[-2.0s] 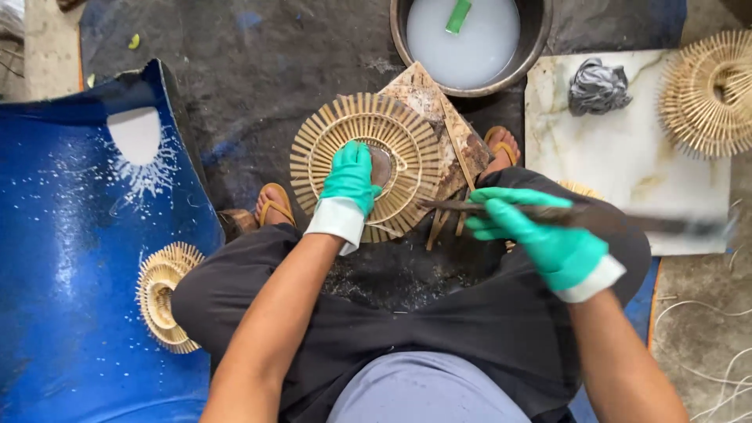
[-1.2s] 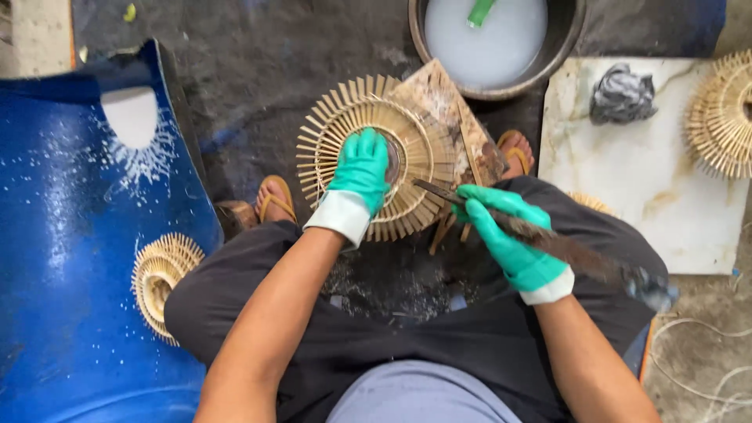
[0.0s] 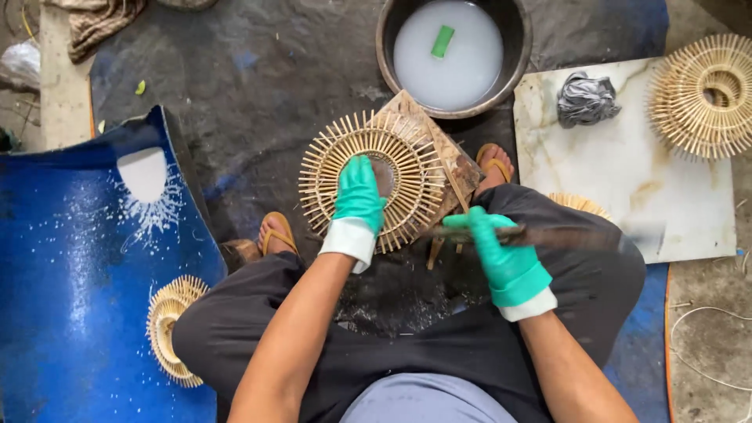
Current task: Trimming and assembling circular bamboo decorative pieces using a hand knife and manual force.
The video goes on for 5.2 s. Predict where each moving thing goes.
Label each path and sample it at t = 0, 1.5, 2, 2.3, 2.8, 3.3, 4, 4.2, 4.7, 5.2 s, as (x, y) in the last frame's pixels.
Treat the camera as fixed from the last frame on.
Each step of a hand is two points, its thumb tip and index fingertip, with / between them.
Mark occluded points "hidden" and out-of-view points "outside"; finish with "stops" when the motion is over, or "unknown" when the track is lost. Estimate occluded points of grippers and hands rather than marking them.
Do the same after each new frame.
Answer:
round spoked bamboo frame with wooden hub: (371, 181) (367, 188) (368, 193) (361, 192) stops
long dark metal knife: (543, 236) (513, 257) (507, 258) (497, 247) (504, 252) (504, 256) (510, 253) (527, 227) (450, 179) (403, 160)
left hand: (379, 198)/(364, 160) (377, 214)/(365, 173) (372, 206)/(373, 181) (370, 208)/(368, 171) (362, 204)/(375, 175) (363, 207)/(364, 168) (377, 206)/(364, 162) (375, 211)/(369, 167) (322, 205)/(314, 188) (342, 184)/(328, 185)
right hand: (468, 221)/(452, 219) (451, 231)/(444, 215) (446, 237)/(437, 224) (441, 227)/(435, 211) (441, 229)/(433, 214) (440, 232)/(433, 218) (444, 228)/(439, 209) (456, 202)/(447, 190) (440, 193)/(464, 203) (378, 157)/(401, 166)

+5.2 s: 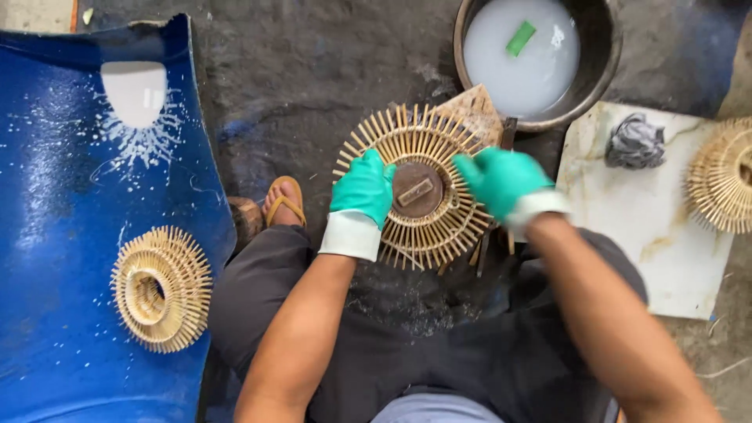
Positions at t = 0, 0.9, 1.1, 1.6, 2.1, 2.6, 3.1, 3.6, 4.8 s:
round spoked bamboo frame with wooden hub: (414, 187) (412, 191) (412, 194) (409, 186) (416, 184) (424, 187) (425, 182) (422, 182) (440, 184)
left hand: (392, 168)/(373, 164) (380, 181)/(375, 174) (369, 188)/(361, 176) (394, 222)/(364, 165) (367, 201)/(362, 177) (393, 174)/(396, 148) (390, 175)/(389, 166) (391, 183)/(394, 151) (440, 207)/(444, 162)
right hand: (459, 160)/(475, 175) (417, 151)/(438, 160) (438, 133)/(456, 150) (403, 154)/(429, 162) (479, 98)/(473, 110) (455, 199)/(459, 239) (453, 193)/(455, 219) (450, 194)/(450, 218) (551, 141)/(551, 171)

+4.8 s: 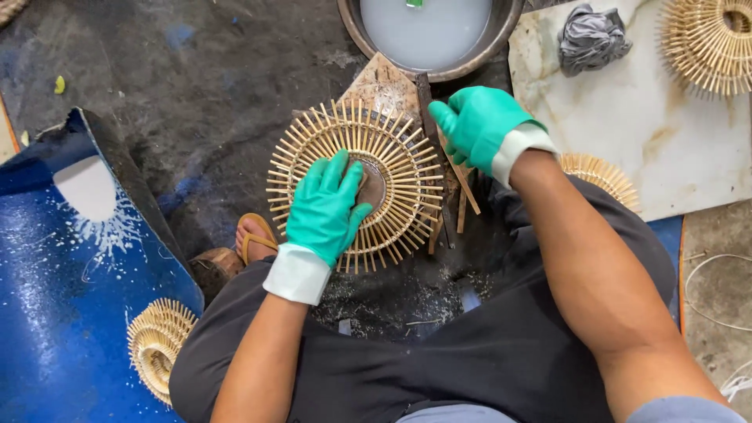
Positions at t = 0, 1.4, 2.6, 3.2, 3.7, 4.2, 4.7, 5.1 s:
round spoked bamboo frame with wooden hub: (356, 186) (351, 200) (356, 208) (359, 206) (362, 201) (361, 200) (359, 197) (361, 191)
left hand: (365, 207)/(350, 164) (369, 212)/(325, 181) (368, 218)/(314, 149) (360, 219)/(307, 151) (352, 214)/(299, 157) (357, 218)/(298, 158) (355, 219)/(299, 156) (337, 210)/(283, 163)
right hand: (433, 109)/(450, 137) (389, 134)/(407, 143) (372, 154)/(400, 159) (377, 148)/(408, 159) (392, 121)/(424, 152) (388, 132)/(415, 162) (383, 142)/(409, 159) (406, 101)/(428, 136)

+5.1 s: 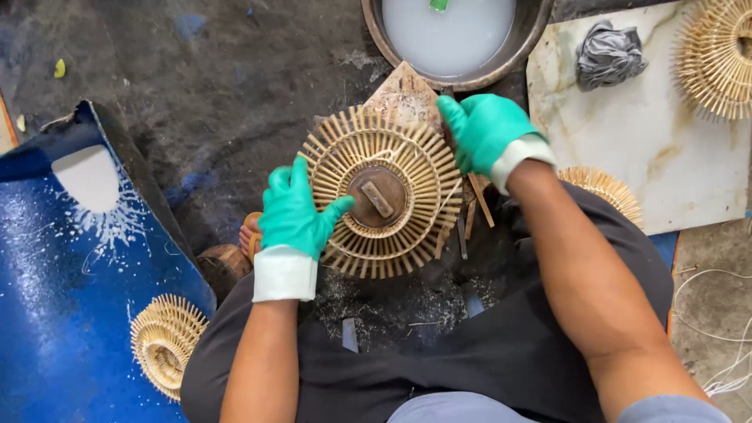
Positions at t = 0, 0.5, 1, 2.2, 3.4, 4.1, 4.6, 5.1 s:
round spoked bamboo frame with wooden hub: (378, 193) (371, 192) (364, 193) (366, 196) (364, 195) (365, 181) stops
left hand: (353, 211)/(299, 160) (360, 217)/(301, 156) (362, 211)/(304, 151) (348, 211)/(294, 169) (355, 209)/(305, 155) (344, 199)/(282, 158) (313, 194)/(279, 161) (322, 211)/(293, 166)
right hand: (435, 106)/(452, 141) (400, 123)/(427, 143) (385, 138)/(414, 156) (399, 107)/(429, 125) (392, 143)/(426, 159) (404, 145)/(435, 157) (429, 136)/(452, 167) (413, 137)/(434, 162)

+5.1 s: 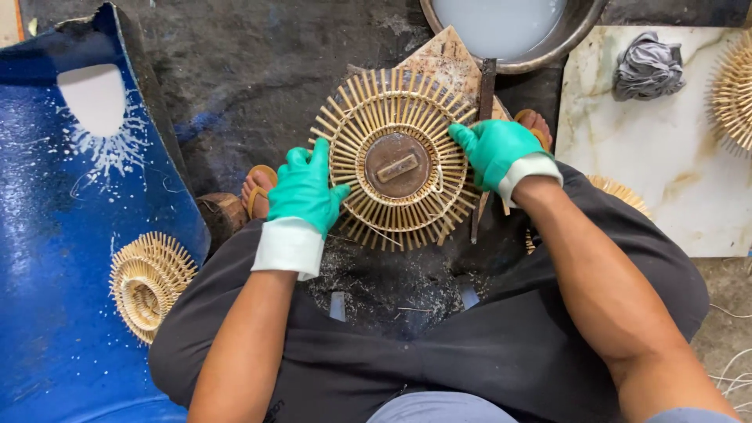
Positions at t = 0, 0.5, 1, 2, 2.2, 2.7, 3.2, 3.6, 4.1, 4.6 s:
round spoked bamboo frame with wooden hub: (395, 161) (405, 158) (422, 151) (415, 151) (419, 151) (439, 168) (439, 168) (409, 152) stops
long dark metal knife: (482, 150) (482, 150) (482, 150) (551, 199) (525, 203) (617, 208) (592, 211) (593, 194) (591, 176) (644, 257)
thin bamboo stick: (502, 188) (502, 188) (502, 188) (502, 188) (534, 165) (597, 239) (587, 255) (621, 220) (626, 202) (724, 246)
left hand: (343, 191)/(321, 139) (330, 169)/(313, 127) (356, 162)/(335, 120) (401, 186)/(394, 122) (403, 189)/(398, 126) (442, 142)/(434, 96) (449, 168)/(445, 139) (414, 185)/(407, 127) (412, 182)/(410, 121) (409, 182)/(414, 122)
right hand: (453, 127)/(468, 157) (528, 77)/(525, 117) (517, 132)/(528, 137) (527, 174)/(525, 176) (506, 173)/(507, 181) (565, 186)/(564, 190) (534, 187)/(536, 194) (539, 179)/(548, 187) (534, 171)/(540, 180) (579, 191)/(547, 201)

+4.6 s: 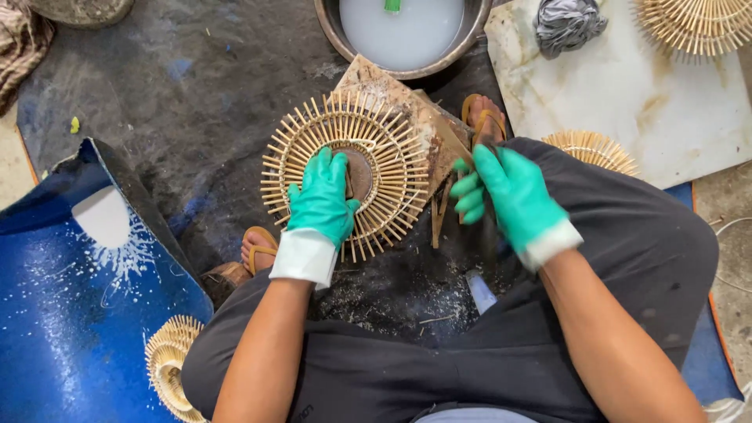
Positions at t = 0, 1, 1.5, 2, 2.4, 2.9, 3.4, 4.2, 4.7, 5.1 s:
long dark metal knife: (505, 194) (488, 219) (476, 134) (468, 135) (471, 131) (461, 301) (487, 135) (465, 123) (470, 126) (462, 135)
thin bamboo stick: (468, 159) (411, 203) (426, 144) (424, 133) (396, 144) (376, 254) (351, 157) (396, 121) (404, 124) (403, 135)
right hand: (471, 160)/(461, 178) (467, 180)/(455, 199) (450, 147)/(470, 148) (443, 147)/(466, 146) (449, 146)/(462, 157) (448, 248)/(430, 283) (456, 150)/(470, 152) (442, 140)/(464, 141) (446, 138)/(465, 138) (439, 146)/(461, 150)

